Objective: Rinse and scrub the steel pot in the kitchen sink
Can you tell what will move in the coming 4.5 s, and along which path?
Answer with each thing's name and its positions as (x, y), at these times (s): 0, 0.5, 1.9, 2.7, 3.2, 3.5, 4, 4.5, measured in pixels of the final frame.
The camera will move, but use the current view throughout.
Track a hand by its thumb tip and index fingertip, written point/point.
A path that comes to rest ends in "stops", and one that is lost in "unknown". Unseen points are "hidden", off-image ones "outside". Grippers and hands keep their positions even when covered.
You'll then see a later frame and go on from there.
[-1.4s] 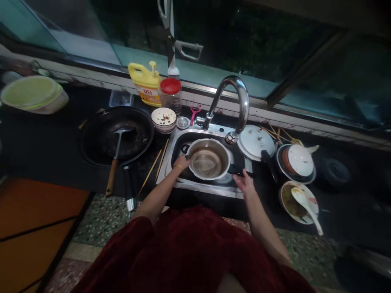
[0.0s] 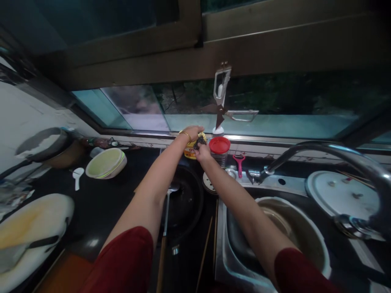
steel pot with black handle: (286, 236) (286, 236) (285, 231) (286, 228) (285, 228) (285, 227) (285, 229) (289, 230)
dark steel wool scrubber: (199, 143) (202, 140) (256, 195) (263, 191) (255, 230) (253, 208) (253, 205) (255, 206)
left hand: (195, 135)/(204, 130) (198, 139)/(206, 133) (249, 219)/(243, 208) (250, 220)/(244, 209) (240, 207)/(240, 207) (242, 206)/(237, 202) (243, 206)/(242, 204) (246, 207)/(245, 206)
right hand: (197, 143)/(201, 138) (197, 141)/(201, 134) (259, 200)/(255, 193) (259, 194)/(254, 189) (256, 228)/(247, 226) (253, 213)/(251, 205) (251, 206)/(254, 209) (253, 210)/(258, 213)

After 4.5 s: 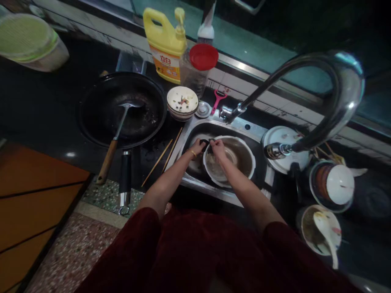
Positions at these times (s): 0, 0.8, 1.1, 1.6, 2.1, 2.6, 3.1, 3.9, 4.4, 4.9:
dark steel wool scrubber: (212, 142) (207, 171) (209, 176) (232, 165) (231, 151) (229, 137) (230, 138) (223, 156) (220, 165) (217, 175)
left hand: (205, 143)/(204, 142) (205, 141)/(203, 141) (205, 141)/(203, 142) (206, 143)/(207, 138) (208, 149)/(207, 143) (207, 153)/(205, 149) (207, 156)/(206, 150) (207, 156)/(205, 153) (207, 151)/(205, 147) (208, 147)/(205, 143)
right hand: (209, 144)/(212, 147) (205, 173)/(207, 172) (208, 180)/(210, 179) (233, 169)/(233, 169) unknown

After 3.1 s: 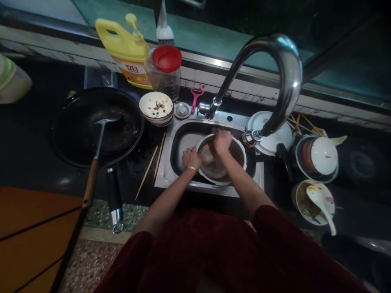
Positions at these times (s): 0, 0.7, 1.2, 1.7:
dark steel wool scrubber: (216, 133) (214, 151) (213, 161) (211, 172)
left hand: (197, 155)/(195, 150) (197, 155)/(195, 152) (195, 151)/(193, 147) (196, 146)/(194, 143)
right hand: (212, 135)/(211, 134) (217, 152)/(216, 150) unknown

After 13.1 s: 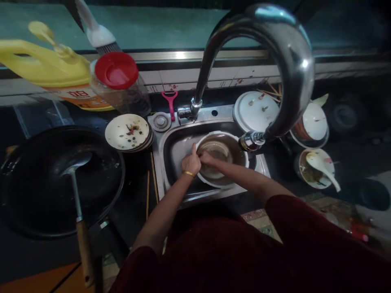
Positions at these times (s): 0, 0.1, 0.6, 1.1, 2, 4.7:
steel pot with black handle: (221, 159) (218, 157) (211, 158) (213, 158) (217, 157) (221, 157)
dark steel wool scrubber: hidden hidden (208, 176) (216, 149) (213, 175) (212, 165)
left hand: (196, 156)/(191, 143) (194, 158)/(189, 145) (188, 154)/(186, 141) (194, 150)/(192, 136) (200, 147)/(200, 131) (202, 146)/(203, 133)

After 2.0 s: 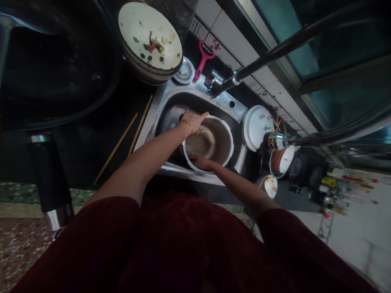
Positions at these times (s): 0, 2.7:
dark steel wool scrubber: (192, 159) (196, 150)
right hand: (192, 161)/(188, 159) (197, 152)/(195, 153)

